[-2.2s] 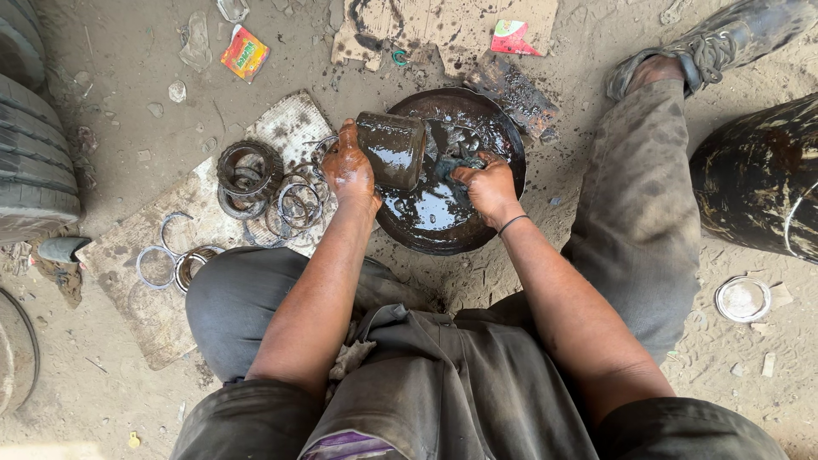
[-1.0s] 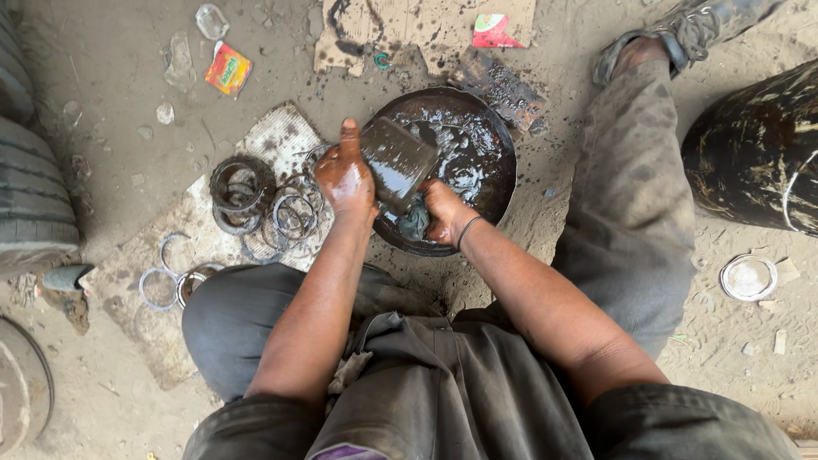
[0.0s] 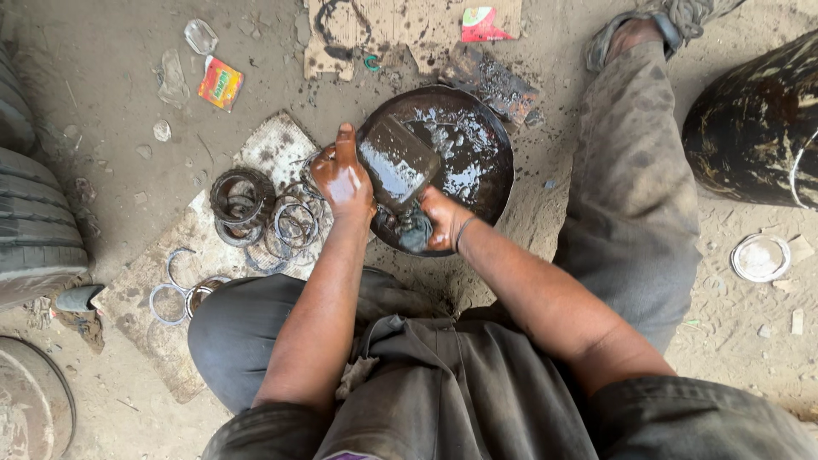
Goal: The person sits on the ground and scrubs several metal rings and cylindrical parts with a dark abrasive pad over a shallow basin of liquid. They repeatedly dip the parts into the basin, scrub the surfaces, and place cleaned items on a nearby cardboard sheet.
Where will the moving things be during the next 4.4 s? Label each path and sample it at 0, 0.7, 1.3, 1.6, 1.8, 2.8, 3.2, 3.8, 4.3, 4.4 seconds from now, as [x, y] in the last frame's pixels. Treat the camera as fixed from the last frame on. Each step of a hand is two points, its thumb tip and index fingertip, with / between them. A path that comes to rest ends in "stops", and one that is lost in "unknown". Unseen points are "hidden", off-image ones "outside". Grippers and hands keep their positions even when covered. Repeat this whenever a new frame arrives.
dark metal cylindrical sleeve: [399, 162] [371, 166] [384, 165] [383, 177] [385, 184] [422, 202] [423, 207] [430, 202] [421, 199] [423, 199]
dark green scrubbing pad: [413, 230] [446, 194] [462, 151] [458, 155] [429, 170] [451, 158] [451, 153] [450, 147] [449, 142] hidden
left hand: [349, 125]/[355, 158] [325, 152]/[334, 174] [347, 145]/[355, 158] [342, 142]/[365, 167] [341, 142]/[374, 176] [400, 152]/[403, 187] [417, 157]/[413, 196] [431, 163]/[420, 177] [414, 150]/[402, 185] [415, 151]/[400, 188]
right hand: [403, 184]/[394, 206] [445, 176]/[438, 165] [432, 160]/[461, 152] [430, 161]/[455, 160] [424, 184]/[426, 165] [425, 160]/[446, 154] [433, 144]/[423, 164] [449, 135]/[428, 165] [429, 138]/[442, 150] [434, 135]/[432, 163]

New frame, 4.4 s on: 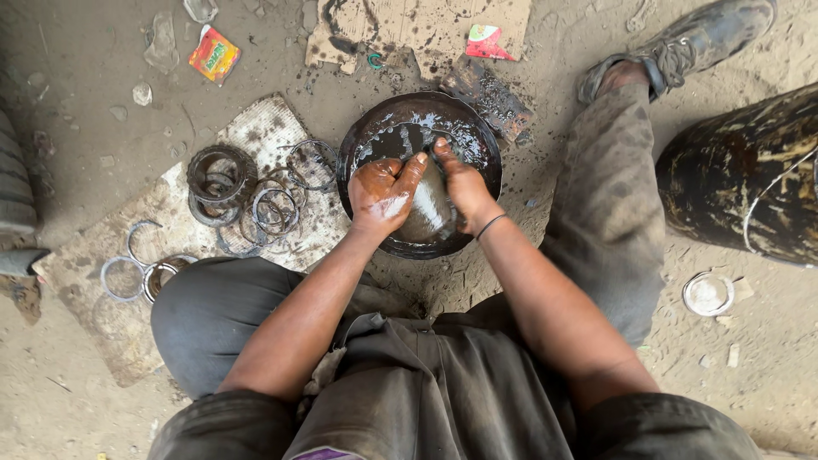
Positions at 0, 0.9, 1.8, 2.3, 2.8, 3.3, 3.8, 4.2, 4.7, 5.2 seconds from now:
dark metal cylindrical sleeve: [426, 204] [431, 202] [429, 200] [408, 165] [398, 158] [352, 152] [339, 135] stops
dark green scrubbing pad: hidden hidden hidden [449, 228] [448, 188] [446, 140] [444, 138] [442, 137] [439, 136] [439, 157]
left hand: [425, 157]/[404, 191] [426, 159]/[410, 192] [416, 163]/[410, 177] [359, 138]/[371, 141] [343, 133]/[371, 134] [268, 135]/[305, 119] [258, 131]/[294, 109] [266, 131]/[300, 109] [271, 131]/[307, 115] [274, 133]/[298, 121]
right hand: [440, 144]/[431, 170] [443, 141]/[433, 169] [443, 158]/[419, 177] [433, 183]/[416, 205] [433, 172]/[439, 172] [433, 159]/[439, 123] [389, 121]/[392, 92] [406, 114]/[419, 86] [432, 126]/[436, 117] [427, 144]/[423, 145]

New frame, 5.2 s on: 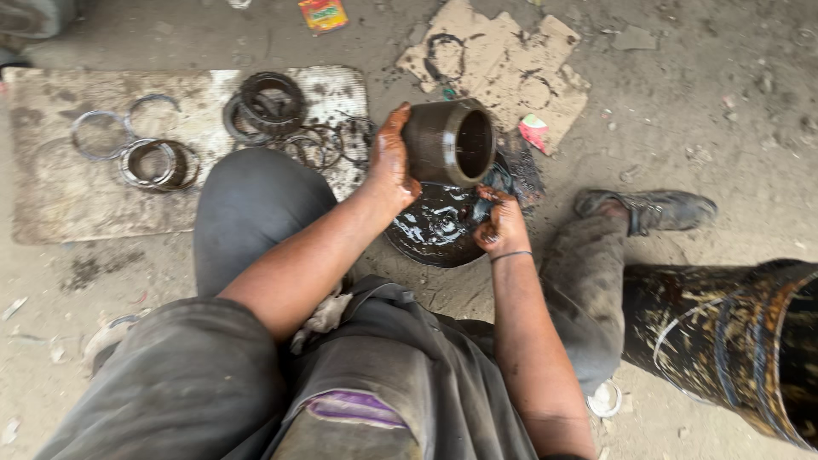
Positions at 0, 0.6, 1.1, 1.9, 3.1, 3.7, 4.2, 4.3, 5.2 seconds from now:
dark metal cylindrical sleeve: [449, 142] [447, 148] [445, 143] [442, 152] [169, 75] [143, 217] [169, 222] stops
dark green scrubbing pad: [488, 202] [504, 181] [501, 177] [481, 139] [463, 204] [462, 216] [435, 199] [417, 195] [332, 182]
left hand: [404, 108]/[413, 112] [410, 107]/[428, 117] [405, 108]/[427, 117] [427, 132]/[433, 139] [243, 61]/[255, 55] [228, 211]/[222, 214] [217, 179]/[203, 201] [222, 175]/[207, 196] [40, 149]/[30, 159]
right hand: [485, 187]/[481, 186] [490, 182]/[497, 188] [491, 168]/[503, 178] [476, 154]/[486, 138] [471, 209]/[473, 198] [464, 226]/[466, 217] [454, 205]/[451, 190] [439, 195]/[437, 181] [472, 233]/[481, 224]

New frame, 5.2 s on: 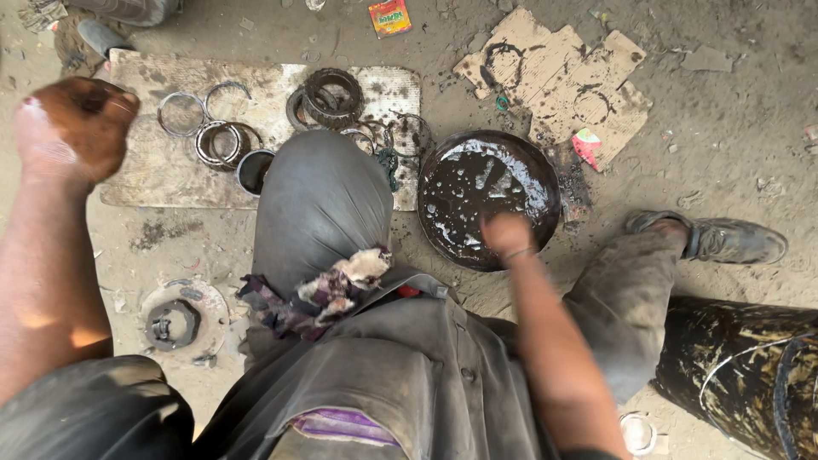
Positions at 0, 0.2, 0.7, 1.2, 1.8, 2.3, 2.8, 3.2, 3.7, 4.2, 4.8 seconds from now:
purple plaid rag: [320, 294] [320, 294] [320, 294] [354, 305] [517, 207] [434, 194] [417, 195] [395, 197] [453, 266] [543, 200] [331, 343]
left hand: [130, 105]/[119, 114] [151, 124]/[141, 130] [199, 191]/[172, 179] [309, 316]/[281, 312] [485, 190]/[488, 189] unknown
right hand: [508, 238]/[519, 231] [471, 244]/[469, 249] [508, 217]/[501, 218] [472, 190]/[464, 191] [495, 213]/[472, 202] [440, 181]/[442, 149] [334, 230]/[318, 213] [436, 273]/[425, 268] [499, 256]/[490, 228] [507, 234]/[502, 220] [499, 259]/[495, 246]

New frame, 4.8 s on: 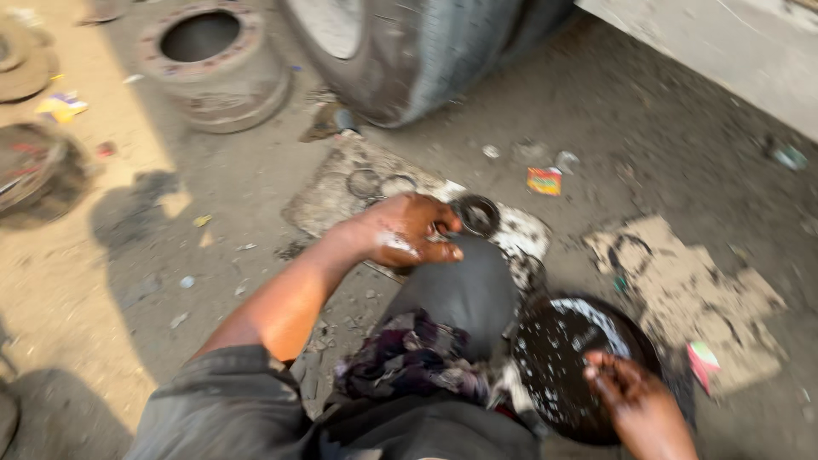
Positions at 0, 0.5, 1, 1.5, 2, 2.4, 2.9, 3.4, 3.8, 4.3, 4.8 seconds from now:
dark green scrubbing pad: [533, 310] [533, 310] [533, 310] [533, 310] [533, 310] [533, 310] [533, 310] [533, 310] [533, 310] [533, 310] [567, 301]
tapered roller bearing: [476, 215] [476, 215] [476, 215] [471, 223] [469, 222] [470, 224] [539, 297] [546, 368] [552, 370] [576, 386] [575, 393]
left hand: [463, 267]/[460, 234] [553, 244]/[540, 228] [484, 231]/[469, 218] [464, 254]/[453, 235] [464, 260]/[449, 237] [485, 225]/[475, 227] [553, 307]/[534, 298] [572, 355]/[555, 363] [580, 352]/[564, 364] [545, 307]/[532, 308] [479, 289]/[471, 291]
right hand: [595, 375]/[594, 364] [569, 389]/[564, 392] [540, 380]/[533, 396] [549, 403]/[543, 421] [546, 418]/[540, 445] [533, 421]/[530, 443] [527, 412]/[524, 425] [544, 416]/[539, 415] [533, 388]/[552, 385] [560, 396]/[577, 407] [567, 407]/[579, 415]

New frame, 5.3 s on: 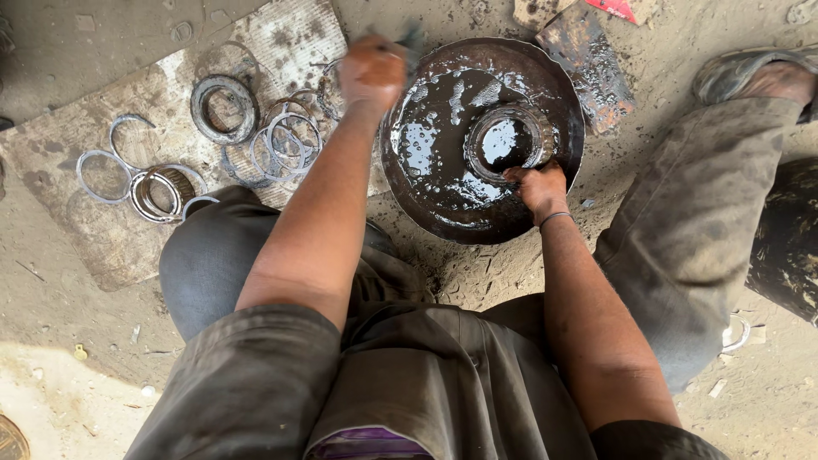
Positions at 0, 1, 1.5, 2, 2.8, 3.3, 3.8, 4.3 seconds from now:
dark green scrubbing pad: [406, 49] [445, 148] [445, 148] [445, 148] [445, 148] [445, 148] [445, 148] [445, 170]
tapered roller bearing: [509, 142] [498, 134] [498, 135] [492, 137] [502, 145] [490, 134] [482, 132] [463, 125]
left hand: [390, 64]/[391, 65] [506, 154]/[498, 152] [501, 151]/[481, 143] [469, 120]/[447, 121] [341, 107]/[342, 122] [436, 105]/[442, 77] [469, 127]/[466, 105] [470, 90]/[461, 125]
right hand: [507, 173]/[523, 170] [497, 181]/[509, 171] [480, 181]/[508, 158] [481, 181]/[504, 156] [501, 172]/[540, 167] [494, 160]/[518, 151] [506, 145]/[520, 110] [440, 211]/[433, 179]

